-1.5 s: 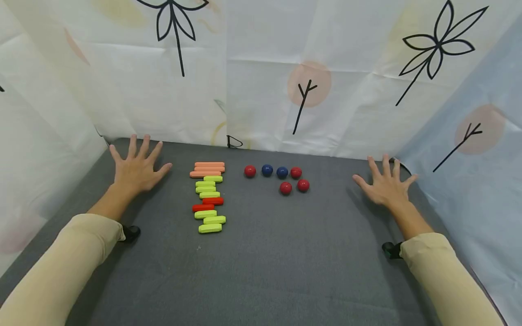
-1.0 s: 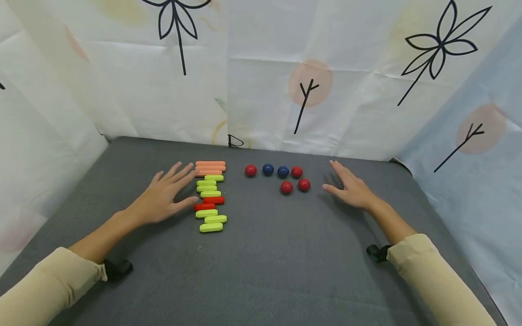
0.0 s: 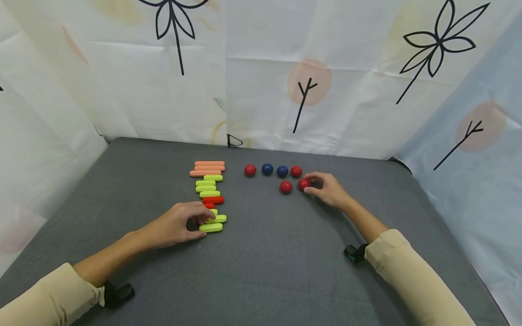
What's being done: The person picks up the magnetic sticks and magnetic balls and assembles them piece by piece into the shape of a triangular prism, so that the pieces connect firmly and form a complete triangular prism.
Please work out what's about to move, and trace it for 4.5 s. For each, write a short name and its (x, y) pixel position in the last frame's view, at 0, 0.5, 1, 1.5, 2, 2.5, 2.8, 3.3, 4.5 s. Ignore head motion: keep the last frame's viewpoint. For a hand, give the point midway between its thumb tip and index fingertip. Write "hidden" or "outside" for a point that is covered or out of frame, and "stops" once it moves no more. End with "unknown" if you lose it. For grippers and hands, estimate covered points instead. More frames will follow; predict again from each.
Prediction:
short yellow magnetic stick: (211, 227) (233, 218) (265, 211) (273, 212) (276, 212) (276, 212) (276, 212) (276, 212) (283, 211)
red magnetic ball: (304, 185) (305, 200) (292, 211) (289, 212) (292, 212) (293, 213) (292, 212) (292, 213) (298, 221)
red magnetic ball: (285, 187) (285, 187) (285, 187) (285, 187) (285, 187) (284, 191) (269, 192) (257, 206) (270, 201)
left hand: (207, 227) (229, 216) (263, 208) (272, 206) (286, 186) (287, 190) (272, 190) (259, 202) (210, 225)
right hand: (304, 185) (305, 201) (291, 212) (286, 214) (290, 214) (290, 214) (291, 214) (290, 213) (295, 221)

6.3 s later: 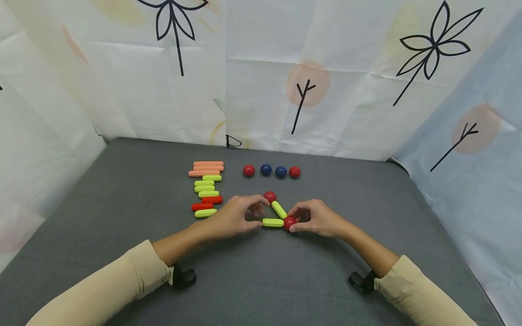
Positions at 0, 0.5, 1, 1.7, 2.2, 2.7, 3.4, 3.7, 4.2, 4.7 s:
short yellow magnetic stick: (206, 213) (206, 213) (206, 216) (210, 217) (249, 210) (260, 208) stops
red magnetic ball: (249, 171) (249, 171) (249, 171) (249, 171) (249, 171) (249, 171) (249, 171) (250, 173) (245, 209) (256, 223)
left hand: (263, 217) (210, 213) (200, 212) (209, 221) (246, 214) (259, 210) (251, 167) (252, 173) (249, 206) (256, 219)

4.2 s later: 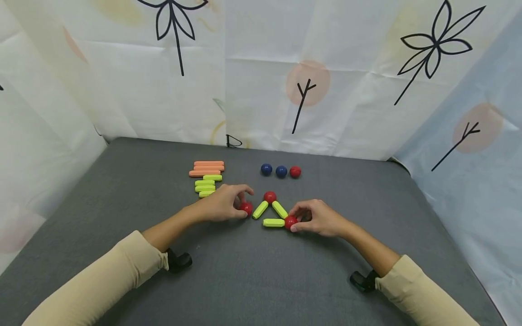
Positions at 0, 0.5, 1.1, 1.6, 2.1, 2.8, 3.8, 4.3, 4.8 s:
red magnetic ball: (245, 209) (256, 222) stops
short red magnetic stick: (203, 208) (203, 208) (203, 208) (203, 208) (203, 208) (203, 208) (203, 209) (237, 199) (272, 185)
left hand: (249, 206) (256, 219) (258, 213) (258, 212) (258, 212) (258, 212) (205, 206) (238, 198) (273, 188)
right hand: (289, 225) (289, 225) (270, 195) (268, 196) (269, 195) (273, 193) (286, 217) stops

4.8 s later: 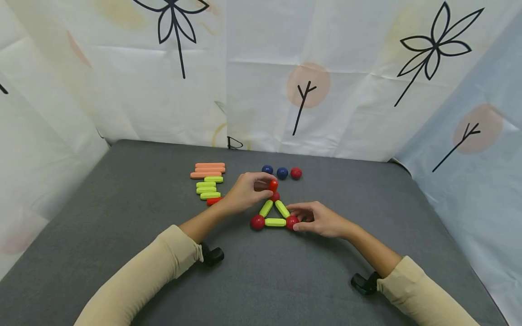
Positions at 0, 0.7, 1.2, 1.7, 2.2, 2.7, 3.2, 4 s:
short red magnetic stick: (213, 202) (218, 204) (221, 205) (245, 207) (265, 210) (261, 213) stops
left hand: (273, 189) (241, 189) (225, 204) (249, 204) (267, 207) (262, 215) (259, 220) (258, 222)
right hand: (288, 218) (289, 218) (289, 219) (289, 219) (288, 218) (288, 218) (289, 214) (292, 174)

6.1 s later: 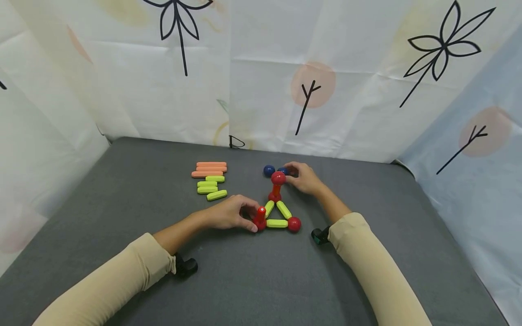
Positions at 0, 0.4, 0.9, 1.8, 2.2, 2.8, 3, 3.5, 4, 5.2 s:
blue magnetic ball: (282, 171) (289, 168) (294, 180) (264, 205) stops
long orange magnetic stick: (207, 174) (207, 174) (207, 174) (207, 174) (207, 174) (207, 174) (208, 174) (209, 174) (207, 173) (266, 188)
left hand: (260, 223) (259, 224) (260, 224) (260, 224) (260, 223) (249, 208) (230, 182) (199, 168) (205, 168) (261, 194)
right hand: (282, 173) (289, 169) (296, 183) (268, 209) (288, 216) stops

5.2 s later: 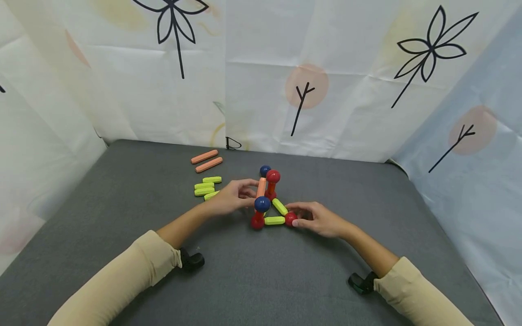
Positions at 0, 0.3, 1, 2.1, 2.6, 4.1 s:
short yellow magnetic stick: (212, 196) (212, 196) (212, 196) (215, 196) (248, 188) (262, 189)
left hand: (257, 193) (261, 197) (265, 200) (219, 196) (248, 179) (258, 179)

